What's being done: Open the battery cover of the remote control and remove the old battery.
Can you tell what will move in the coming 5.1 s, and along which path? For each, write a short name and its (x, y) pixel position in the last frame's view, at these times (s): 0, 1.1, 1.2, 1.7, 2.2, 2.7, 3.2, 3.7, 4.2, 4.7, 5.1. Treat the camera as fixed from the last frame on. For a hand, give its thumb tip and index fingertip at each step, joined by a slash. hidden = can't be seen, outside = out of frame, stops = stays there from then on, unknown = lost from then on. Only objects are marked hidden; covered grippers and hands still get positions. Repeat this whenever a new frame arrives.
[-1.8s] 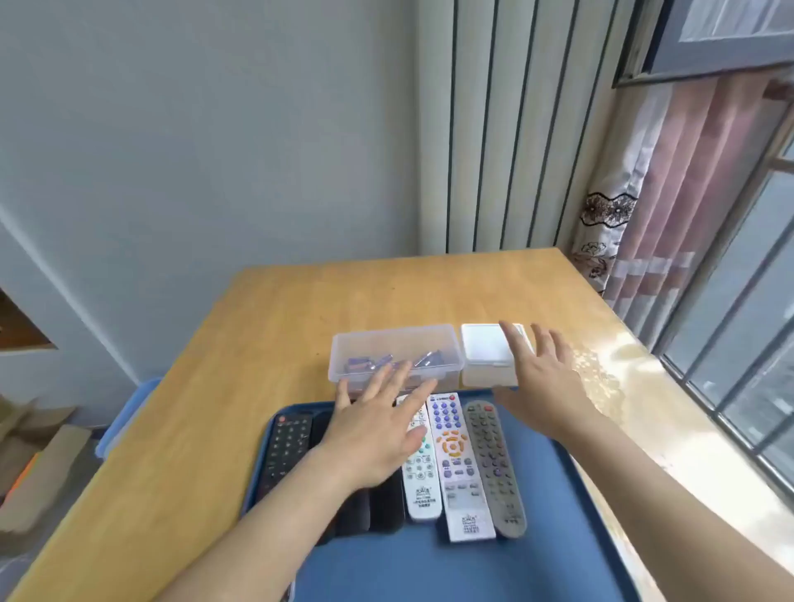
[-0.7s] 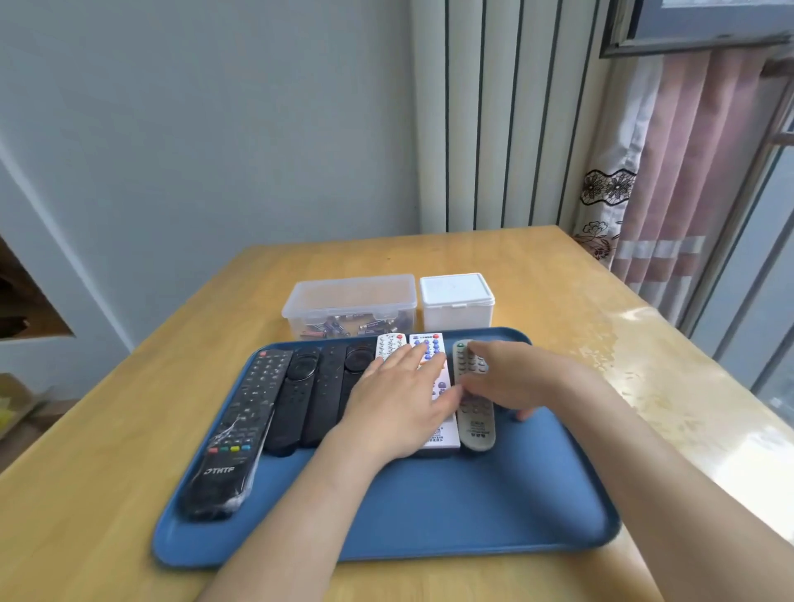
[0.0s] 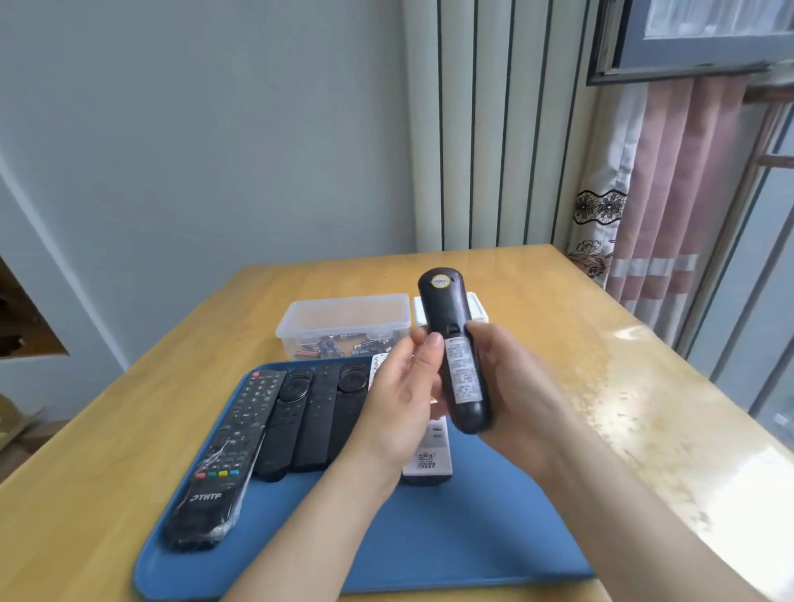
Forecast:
grey remote with rounded black back: (454, 350) (467, 351) (465, 349) (508, 345) (471, 359) (464, 369) (455, 370) (456, 363) (464, 395) (500, 373) (498, 379)
black battery cover with white label: (463, 370) (462, 388) (447, 380) (496, 551) stops
blue and yellow battery: hidden hidden hidden (504, 362) (487, 368) (468, 374) (447, 381) (449, 378) (451, 395) (454, 414) (441, 396)
blue and yellow battery: hidden hidden hidden (517, 365) (484, 387) (479, 389) (474, 390) (469, 392) (471, 391) (508, 344) (504, 358)
left hand: (443, 335)/(459, 344) (481, 392)/(473, 340) (475, 374)/(469, 342) (503, 436)/(518, 437) (466, 404)/(478, 363) (457, 386)/(457, 367) (457, 385)/(452, 357) (465, 381)/(462, 356) (405, 344)/(416, 321) (507, 395)/(475, 406) (504, 404)/(469, 378)
right hand: (456, 330)/(416, 341) (465, 360)/(428, 356) (464, 350)/(432, 353) (508, 342)/(486, 334) (480, 368)/(475, 363) (465, 373)/(455, 376) (457, 372)/(447, 379) (457, 371)/(431, 361) (455, 402)/(430, 377) (499, 320)/(477, 327) (496, 331)/(472, 336)

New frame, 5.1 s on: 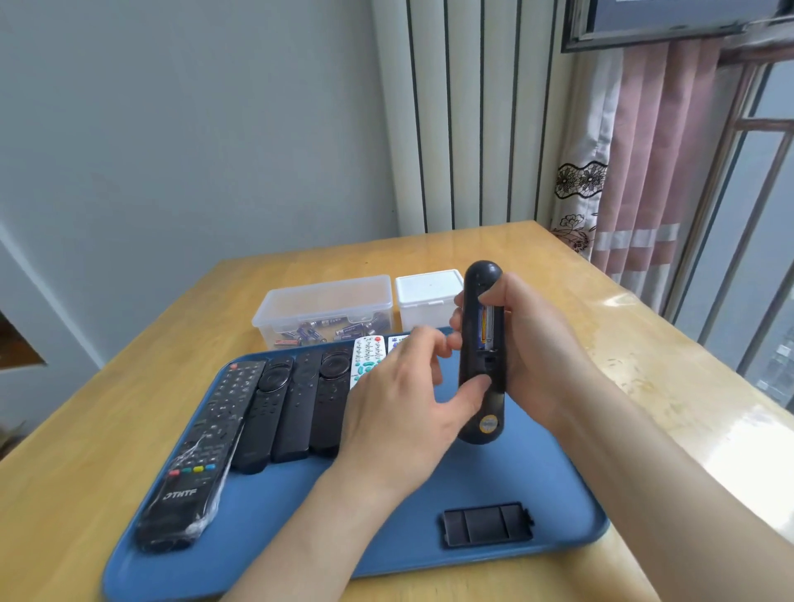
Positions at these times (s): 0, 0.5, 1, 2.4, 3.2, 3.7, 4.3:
grey remote with rounded black back: (483, 351) (465, 371) (472, 408) (476, 431) stops
blue and yellow battery: (423, 371) (406, 351) (390, 332) hidden hidden hidden (454, 297)
blue and yellow battery: (486, 328) (452, 353) (402, 361) hidden hidden hidden hidden
small white lidded box: (429, 299) (429, 299) (429, 299) (445, 288) (455, 297) stops
left hand: (488, 374)/(451, 350) (468, 361)/(461, 332) (406, 344)/(422, 333) (438, 286)/(416, 298) (454, 289)/(431, 270) (437, 301)/(429, 304) (384, 303)/(406, 302)
right hand: (477, 300)/(453, 307) (441, 347)/(433, 348) (466, 354)/(469, 326) (442, 319)/(442, 287) (482, 249)/(462, 253) (447, 270)/(432, 272) (436, 269)/(426, 278)

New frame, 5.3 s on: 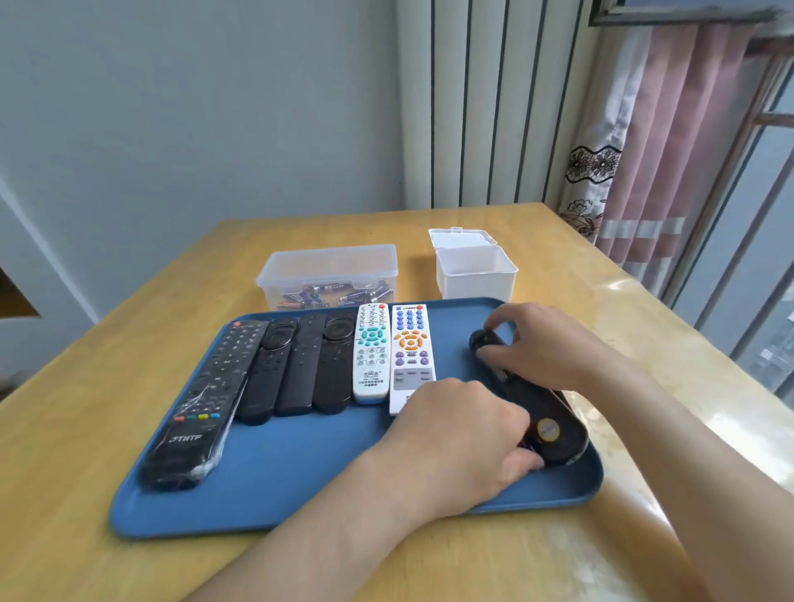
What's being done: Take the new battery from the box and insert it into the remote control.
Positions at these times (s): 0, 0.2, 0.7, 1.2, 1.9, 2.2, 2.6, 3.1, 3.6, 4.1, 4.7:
purple and silver battery: hidden hidden hidden hidden hidden hidden hidden (345, 272) (325, 246) (362, 241) hidden
purple and silver battery: hidden hidden hidden hidden hidden hidden hidden hidden hidden (359, 217) (507, 458)
left hand: (555, 442)/(509, 430) (508, 384)/(487, 395) (294, 297)/(295, 278) (289, 255)/(286, 248) (315, 247)/(315, 243) (372, 260)/(357, 296) (356, 264)/(338, 286) (346, 273)/(346, 270) (314, 244)/(335, 237) (353, 235)/(352, 220) (435, 322)/(446, 317)
right hand: (477, 348)/(484, 327) (483, 338)/(497, 337) (378, 294)/(371, 277) (362, 261)/(372, 203) (376, 269)/(381, 269) (374, 280)/(367, 276) (374, 289)/(367, 290) (357, 292)/(367, 295) (335, 229)/(338, 253) (369, 230)/(360, 233) (460, 321)/(448, 332)

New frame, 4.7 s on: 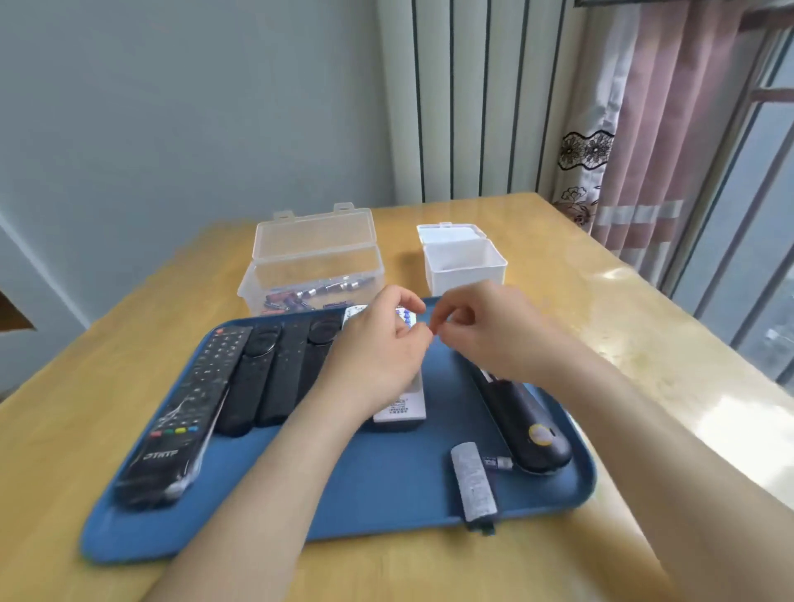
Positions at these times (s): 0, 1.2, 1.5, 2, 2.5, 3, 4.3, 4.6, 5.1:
grey remote with rounded black back: (515, 410) (490, 325) (477, 326) (444, 335) (448, 333) (439, 340) (432, 342) (441, 332) (430, 342)
purple and silver battery: hidden hidden hidden (366, 300) hidden hidden (379, 285) (394, 291) (412, 292)
purple and silver battery: (498, 463) (527, 476) (439, 285) (400, 285) (439, 318) (437, 296) (434, 292) (449, 285) (426, 306)
left hand: (419, 324)/(430, 318) (536, 476)/(525, 468) (439, 297)/(440, 273) (423, 287)/(398, 282) (454, 324)/(448, 316) (433, 310)/(438, 298) (398, 286)/(395, 257) (396, 276)/(402, 258) (417, 286)/(411, 268)
right hand: (445, 322)/(433, 333) (474, 272)/(455, 293) (468, 254)/(436, 294) (439, 263)/(393, 294) (445, 263)/(413, 298) (434, 258)/(397, 304) (387, 319)/(380, 301) (396, 304)/(400, 294) (437, 248)/(377, 295)

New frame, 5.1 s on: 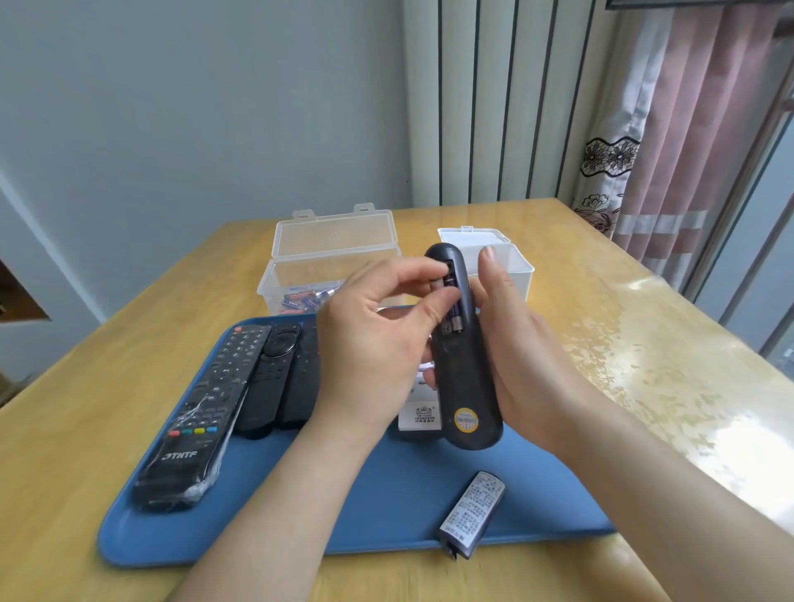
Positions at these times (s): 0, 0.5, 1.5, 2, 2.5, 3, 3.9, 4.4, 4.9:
grey remote with rounded black back: (462, 348) (467, 345) (505, 354) (487, 359) (485, 367) (485, 352) (477, 342) (475, 343) (472, 350)
black battery cover with white label: (471, 513) (471, 513) (466, 504) (429, 306) (448, 315) (460, 300) (466, 294) (455, 289) (439, 302)
purple and silver battery: (447, 294) (448, 299) (453, 311) (455, 317) hidden hidden hidden hidden hidden
purple and silver battery: (455, 309) (461, 304) (491, 302) (468, 313) hidden hidden hidden hidden hidden
left hand: (451, 289)/(448, 269) (449, 288)/(446, 256) (511, 491)/(499, 458) (423, 274)/(422, 274) (443, 284)/(443, 280) (497, 349)/(456, 254) (486, 329)/(462, 272) (476, 327)/(462, 262) (445, 290)/(424, 243)
right hand: (474, 249)/(407, 297) (479, 244)/(415, 295) (481, 309)/(470, 316) (481, 252)/(422, 325) (466, 256)/(416, 339) (461, 283)/(430, 303) (472, 274)/(437, 294) (462, 270)/(427, 293) (434, 331)/(410, 315)

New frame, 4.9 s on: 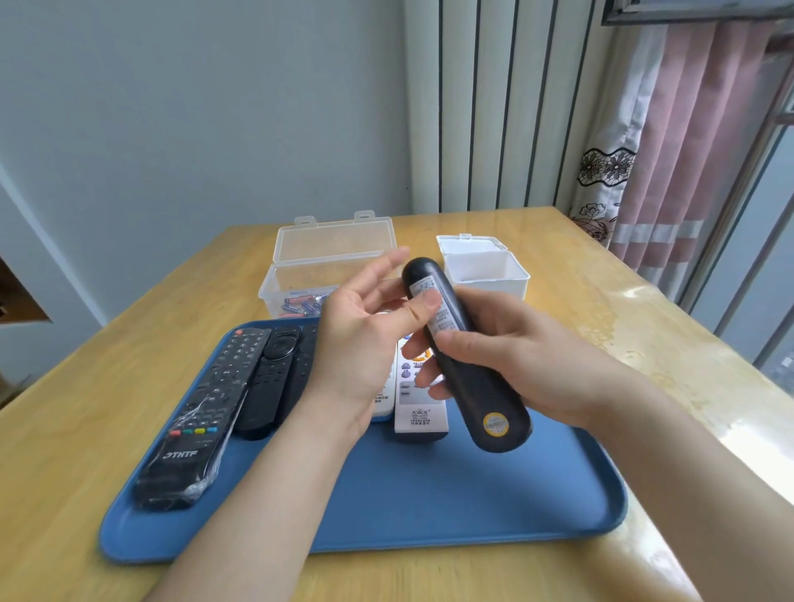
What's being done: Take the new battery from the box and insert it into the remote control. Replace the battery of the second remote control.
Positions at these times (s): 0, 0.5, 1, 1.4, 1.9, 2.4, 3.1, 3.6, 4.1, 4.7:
grey remote with rounded black back: (466, 355) (495, 370) (509, 344) (529, 367) stops
white remote with orange buttons and dark back: (419, 376) (419, 376) (419, 376) (419, 376) (419, 376) (377, 321) (369, 206) (371, 233) (394, 246) (387, 259)
plain dark battery cover: hidden hidden hidden hidden hidden hidden (400, 298) (413, 326) (433, 329) (439, 349)
left hand: (441, 296)/(421, 251) (505, 401)/(499, 366) (468, 384)/(458, 361) (385, 281)/(405, 281) (351, 252)/(349, 286) (381, 274)/(359, 315) (439, 314)/(415, 237) (432, 362)/(420, 257) (441, 367)/(424, 270) (444, 373)/(430, 281)
right hand: (430, 336)/(407, 320) (525, 342)/(476, 352) (488, 362)/(484, 329) (436, 269)/(415, 279) (358, 249)/(359, 261) (375, 369)/(389, 321) (423, 265)/(395, 256) (417, 296)/(388, 288) (424, 290)/(403, 279) (417, 288)/(399, 295)

